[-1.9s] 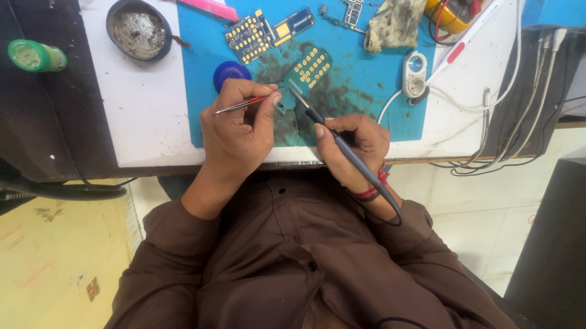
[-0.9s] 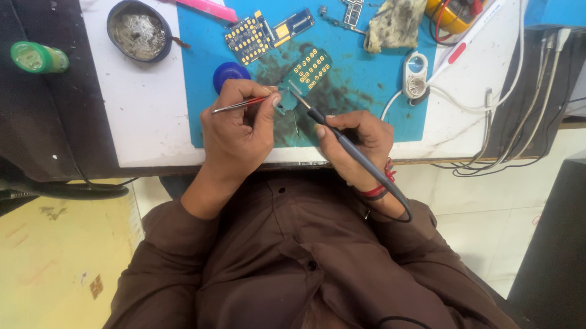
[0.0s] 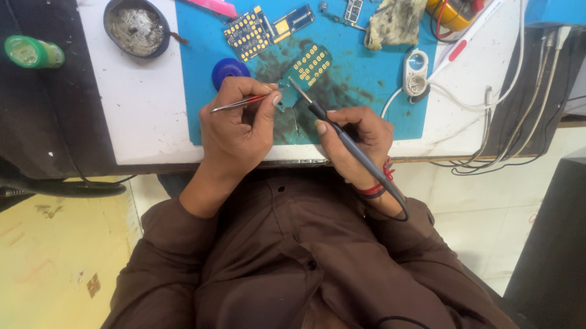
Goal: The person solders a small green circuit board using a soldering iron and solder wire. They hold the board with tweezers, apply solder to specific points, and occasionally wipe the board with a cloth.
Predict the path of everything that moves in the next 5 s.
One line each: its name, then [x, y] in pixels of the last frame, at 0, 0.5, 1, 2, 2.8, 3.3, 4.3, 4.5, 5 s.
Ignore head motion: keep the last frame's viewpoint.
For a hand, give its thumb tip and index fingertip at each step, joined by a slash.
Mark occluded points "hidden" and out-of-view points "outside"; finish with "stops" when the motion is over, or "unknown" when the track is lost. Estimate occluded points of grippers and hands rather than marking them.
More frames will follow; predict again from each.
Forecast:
red and silver tweezers: [244, 101] [75, 59] [93, 48] [99, 44] [237, 95] stops
left hand: [275, 92]/[263, 91] [110, 42]/[96, 36] [123, 21]/[117, 27] [132, 25]/[129, 31] [268, 89]/[262, 84] stops

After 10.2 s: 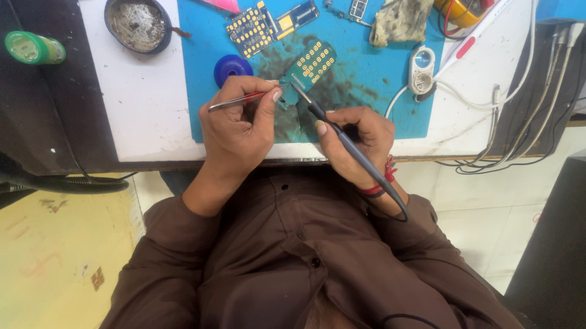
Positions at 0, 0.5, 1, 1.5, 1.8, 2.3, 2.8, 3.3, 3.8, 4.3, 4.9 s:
right hand: [323, 125]/[332, 117] [323, 125]/[331, 117] [324, 126]/[332, 118] [325, 120]/[336, 109] [329, 117]/[340, 109] [322, 120]/[331, 117] stops

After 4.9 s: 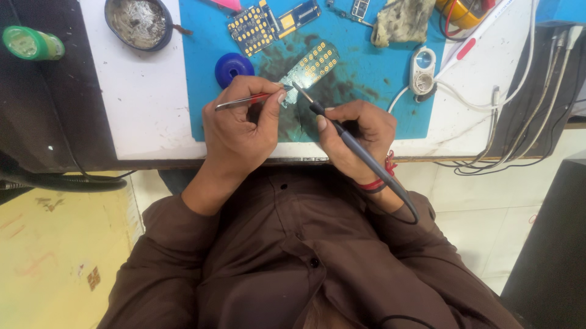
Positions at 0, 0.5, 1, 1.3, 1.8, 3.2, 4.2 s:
right hand: [323, 117]/[332, 114] [323, 117]/[331, 114] [322, 118]/[331, 114] [323, 117]/[331, 114] [325, 117]/[332, 113] [313, 120]/[321, 109] [312, 119]/[320, 109]

